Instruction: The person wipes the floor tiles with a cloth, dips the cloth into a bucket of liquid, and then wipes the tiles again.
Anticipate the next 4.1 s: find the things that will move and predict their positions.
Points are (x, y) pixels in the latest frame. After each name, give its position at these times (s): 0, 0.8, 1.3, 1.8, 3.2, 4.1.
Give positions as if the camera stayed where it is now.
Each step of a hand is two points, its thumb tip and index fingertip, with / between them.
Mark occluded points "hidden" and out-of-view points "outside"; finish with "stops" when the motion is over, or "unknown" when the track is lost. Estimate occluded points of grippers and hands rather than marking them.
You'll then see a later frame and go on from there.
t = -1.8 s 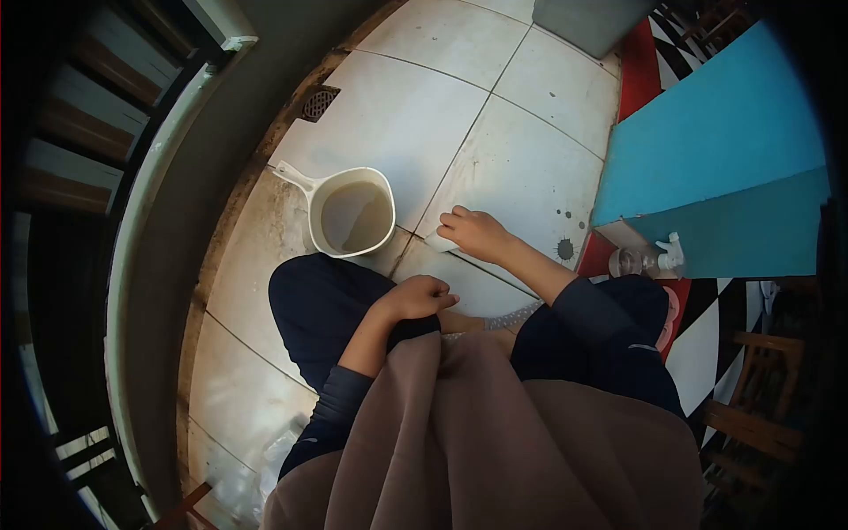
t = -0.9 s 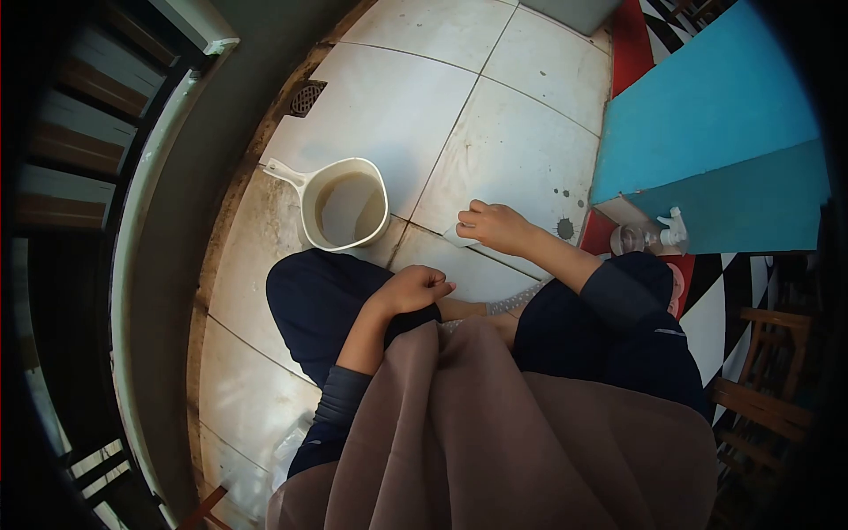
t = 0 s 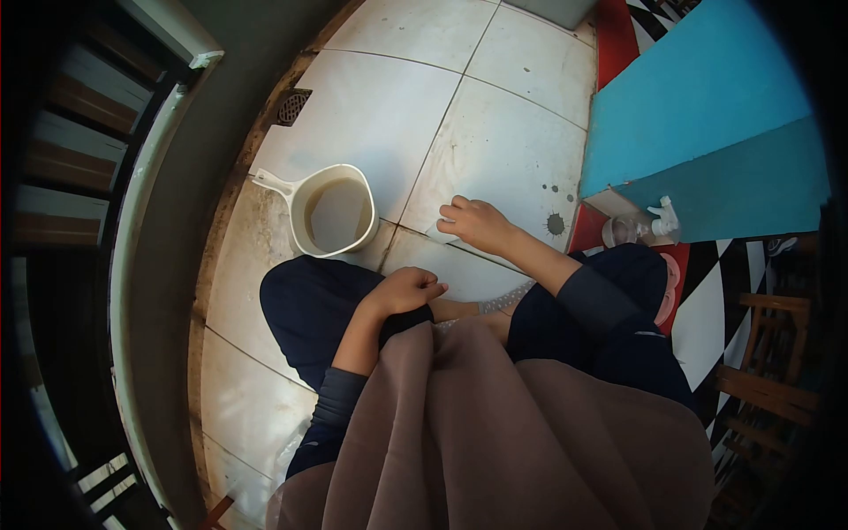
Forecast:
small white cleaning sponge: (441, 231) (422, 222) (419, 225) (415, 221) (444, 234) (428, 216)
right hand: (457, 228)/(455, 229) (435, 219)/(432, 221) (433, 222)/(428, 223) (427, 220)/(423, 221) (461, 232)/(452, 230) (444, 213)/(434, 211)

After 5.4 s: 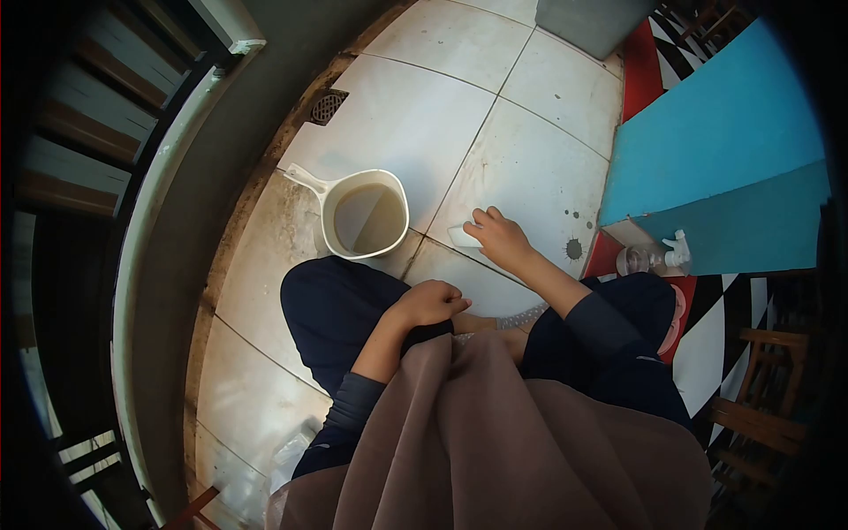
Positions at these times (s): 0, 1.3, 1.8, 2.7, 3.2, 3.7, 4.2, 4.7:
small white cleaning sponge: (464, 236) (478, 248) (446, 237) (495, 209) (485, 214) (480, 213) (483, 226) (495, 248)
right hand: (484, 239)/(474, 233) (493, 244)/(485, 244) (462, 238)/(451, 233) (511, 220)/(504, 206) (498, 227)/(492, 212) (498, 221)/(489, 208) (502, 233)/(494, 219) (513, 259)/(506, 241)

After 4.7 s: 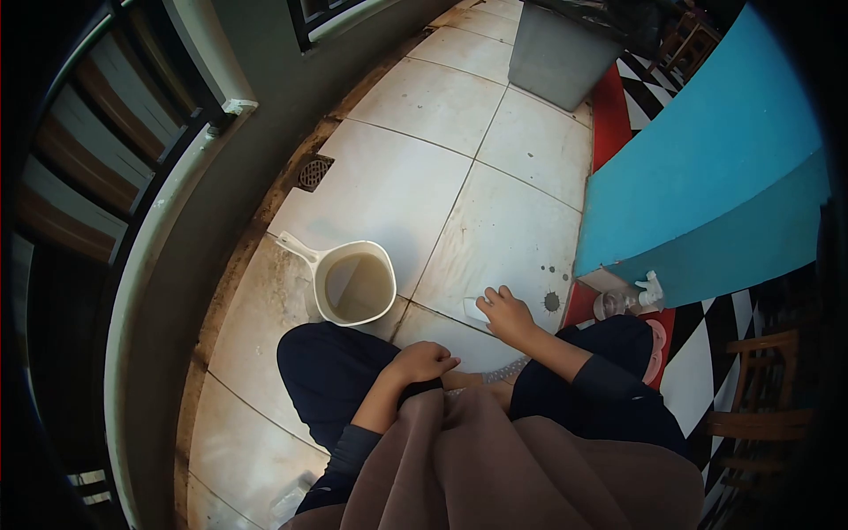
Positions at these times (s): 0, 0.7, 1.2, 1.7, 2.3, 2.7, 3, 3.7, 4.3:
small white cleaning sponge: (477, 309) (483, 261) (472, 257) (475, 251) (452, 272) (447, 260) (459, 251) (443, 275) (485, 281)
left hand: (458, 360)/(439, 369) (457, 361)/(440, 370) (458, 360)/(439, 369) (458, 360)/(439, 369) (459, 359)/(439, 369) (459, 359)/(440, 369) (458, 361)/(441, 371) (460, 358)/(439, 367) (482, 326)/(477, 326)
right hand: (494, 317)/(486, 302) (493, 271)/(489, 259) (484, 272)/(480, 252) (485, 265)/(484, 245) (464, 283)/(460, 268) (460, 271)/(456, 255) (470, 263)/(467, 246) (455, 286)/(451, 270) (499, 284)/(491, 276)

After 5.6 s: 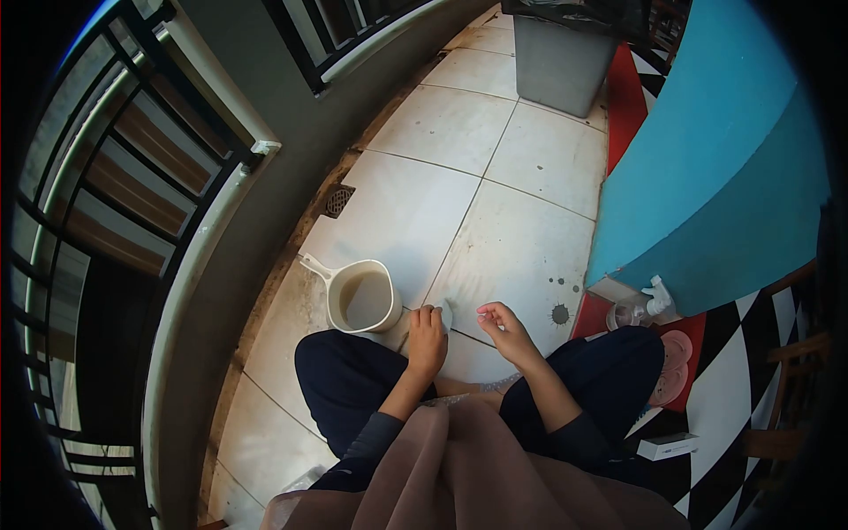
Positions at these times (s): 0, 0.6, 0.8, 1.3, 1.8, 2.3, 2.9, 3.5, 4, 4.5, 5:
small white cleaning sponge: (443, 317) (448, 303) (451, 284) (452, 310) (454, 313) (460, 322) (466, 322) (462, 320) (466, 320) (449, 294) (460, 287)
left hand: (443, 332)/(439, 309) (447, 325)/(448, 304) (449, 305)/(452, 284) (451, 333)/(453, 311) (453, 334)/(451, 308) (463, 346)/(458, 324) (462, 305)/(454, 304) (447, 301)/(439, 304) (447, 354)/(443, 353) (455, 350)/(450, 353) (456, 352)/(450, 356)
right hand: (478, 320)/(478, 314) (478, 311)/(477, 307) (475, 311)/(474, 306) (495, 297)/(487, 297) (493, 302)/(483, 305) (462, 351)/(472, 318) (471, 336)/(472, 312) (477, 340)/(477, 314) (470, 332)/(477, 314) (450, 303)/(458, 287) (466, 299)/(469, 281)

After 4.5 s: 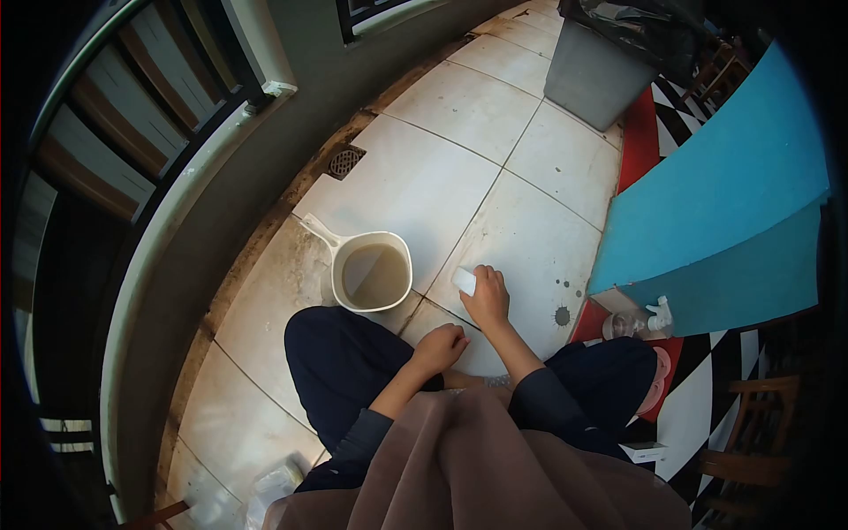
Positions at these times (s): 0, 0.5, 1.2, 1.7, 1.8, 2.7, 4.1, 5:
small white cleaning sponge: (465, 281) (477, 276) (475, 262) (479, 255) (465, 285) (471, 255) (440, 289) (447, 291)
right hand: (465, 291)/(477, 275) (480, 288)/(488, 271) (479, 274)/(484, 256) (482, 266)/(491, 249) (471, 295)/(477, 277) (474, 267)/(481, 248) (447, 302)/(452, 282) (452, 304)/(455, 284)

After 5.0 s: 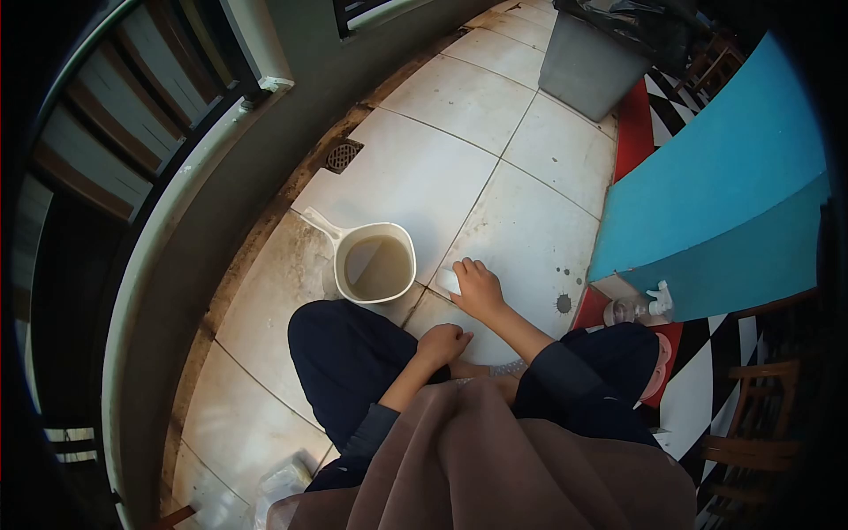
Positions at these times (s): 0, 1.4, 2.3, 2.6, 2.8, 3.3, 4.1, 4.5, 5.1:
small white cleaning sponge: (450, 281) (469, 263) (485, 307) (482, 245) (480, 229) (494, 266) (485, 264) (480, 225) (485, 204)
right hand: (455, 293)/(459, 273) (475, 277)/(482, 258) (492, 321)/(497, 299) (488, 258)/(495, 239) (485, 240)/(494, 224) (499, 278)/(507, 261) (490, 277)/(498, 259) (484, 238)/(493, 221) (487, 214)/(498, 199)

